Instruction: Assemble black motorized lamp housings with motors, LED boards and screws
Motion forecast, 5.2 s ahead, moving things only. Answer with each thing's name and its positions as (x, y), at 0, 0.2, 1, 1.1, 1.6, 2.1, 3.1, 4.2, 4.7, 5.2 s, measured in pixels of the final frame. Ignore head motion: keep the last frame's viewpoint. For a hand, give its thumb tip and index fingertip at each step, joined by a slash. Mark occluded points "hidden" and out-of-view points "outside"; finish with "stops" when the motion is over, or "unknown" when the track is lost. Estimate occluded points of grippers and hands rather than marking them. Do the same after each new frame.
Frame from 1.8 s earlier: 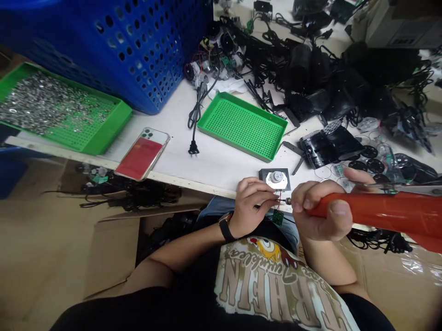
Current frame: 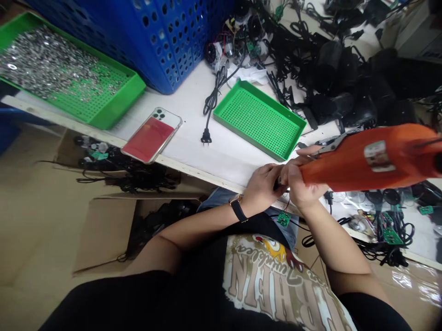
orange electric screwdriver: (369, 158) (376, 169) (403, 214) (403, 214) (435, 257) (435, 263) (422, 169) (405, 191) (414, 211) (412, 187)
motor with wired LED board: hidden hidden (298, 179) (301, 179) (298, 181) (298, 181) (294, 180) (288, 180) (294, 179) (293, 180)
left hand: (287, 180)/(287, 174) (288, 180)/(285, 178) (283, 190)/(293, 168) (282, 196)/(292, 178) (296, 223)/(296, 222) (287, 222)/(280, 222) (291, 183)/(296, 173) (283, 199)/(288, 171) (289, 195)/(289, 192) (292, 191)/(289, 172)

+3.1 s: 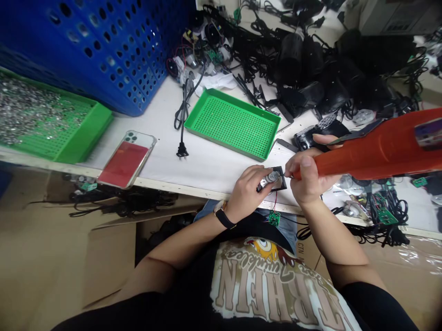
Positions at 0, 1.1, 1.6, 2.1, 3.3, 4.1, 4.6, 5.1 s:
orange electric screwdriver: (376, 152) (358, 179) (362, 201) (361, 174) (388, 151) (373, 134) (391, 102) (380, 44)
motor with wired LED board: (272, 179) (264, 181) (269, 180) (269, 180) (273, 180) (270, 178) (253, 180) (279, 201)
left hand: (273, 182)/(274, 171) (267, 199)/(264, 172) (271, 196)/(269, 193) (274, 190)/(266, 173) (278, 183)/(277, 169) (268, 179)/(264, 166) (250, 180)/(265, 166) (267, 199)/(272, 183)
right hand: (303, 157)/(306, 151) (288, 178)/(290, 173) (324, 193)/(341, 172) (301, 170)/(295, 165) (316, 153)/(323, 142) (311, 145)/(321, 132) (327, 147)/(363, 122) (273, 212)/(279, 189)

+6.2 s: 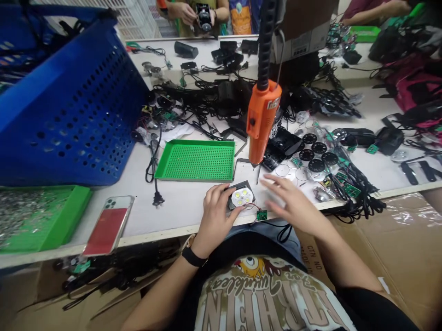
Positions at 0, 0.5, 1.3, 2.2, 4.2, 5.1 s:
orange electric screwdriver: (262, 120) (262, 120) (262, 120) (262, 120) hidden (239, 100)
black perforated round disc: hidden hidden (343, 145) (289, 185) hidden (201, 159)
left hand: (243, 206)/(237, 190) (245, 203)/(240, 187) (278, 180)/(284, 171) (273, 214)/(270, 187) unknown
right hand: (270, 197)/(261, 179) (315, 170)/(328, 154) (331, 149)/(335, 142) (299, 191)/(290, 187) unknown

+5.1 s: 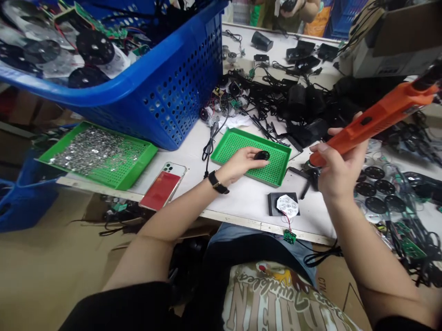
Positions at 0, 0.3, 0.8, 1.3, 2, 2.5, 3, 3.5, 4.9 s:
orange electric screwdriver: (373, 121) (351, 123) (308, 121) (318, 117) (334, 147) (336, 153) (342, 156) (385, 173) (406, 235)
black perforated round disc: (262, 156) (254, 158) (246, 180) (252, 183) (265, 199) (265, 202) (269, 204) (291, 226) (296, 208)
left hand: (267, 165)/(263, 155) (261, 166)/(256, 156) (252, 187)/(248, 171) (257, 191)/(255, 173) (268, 207)/(270, 188) (269, 212)/(270, 190) (273, 215)/(273, 192) (290, 231)/(296, 212) (298, 218)/(303, 199)
right hand: (318, 147)/(345, 128) (307, 136)/(310, 127) (280, 126)/(283, 126) (283, 124)/(285, 125) (300, 148)/(297, 145) (300, 156)/(295, 150) (301, 161)/(298, 155) (382, 162)/(363, 155) (423, 237)/(400, 208)

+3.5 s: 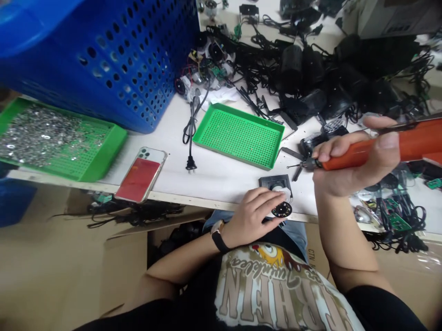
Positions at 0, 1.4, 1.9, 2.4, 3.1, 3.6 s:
orange electric screwdriver: (394, 147) (408, 217) hidden hidden (407, 199) (384, 188)
motor with wired LED board: (280, 192) (278, 198) (275, 196) (275, 175) (270, 199) (273, 197)
black perforated round disc: (282, 210) (288, 191) (285, 195) (286, 171) (283, 192) (282, 192)
left hand: (281, 215)/(287, 195) (290, 201)/(296, 181) (292, 213)/(291, 182) (291, 185)/(290, 157) (287, 202)/(286, 182) (287, 202)/(286, 182)
right hand: (392, 134)/(369, 126) (433, 221)/(409, 189) unknown

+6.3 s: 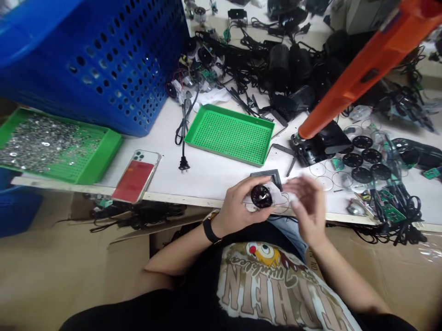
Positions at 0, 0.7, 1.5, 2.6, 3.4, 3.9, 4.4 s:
motor with wired LED board: (266, 198) (278, 216) (337, 196) (272, 181) (301, 182) stops
black perforated round disc: (261, 196) (281, 213) (342, 197) (281, 182) (304, 179) stops
black curved lamp housing half: (309, 150) (309, 150) hidden (222, 180) (234, 179) (224, 182) (196, 185)
clear plastic lens: hidden hidden hidden hidden (342, 182) (340, 180) (427, 222)
left hand: (274, 208)/(270, 180) (282, 219)/(289, 200) unknown
right hand: (289, 202)/(297, 179) (321, 244)/(311, 237) (356, 199)/(346, 183) (267, 204)/(274, 167) (295, 188)/(305, 172) (355, 177)/(349, 174) outside

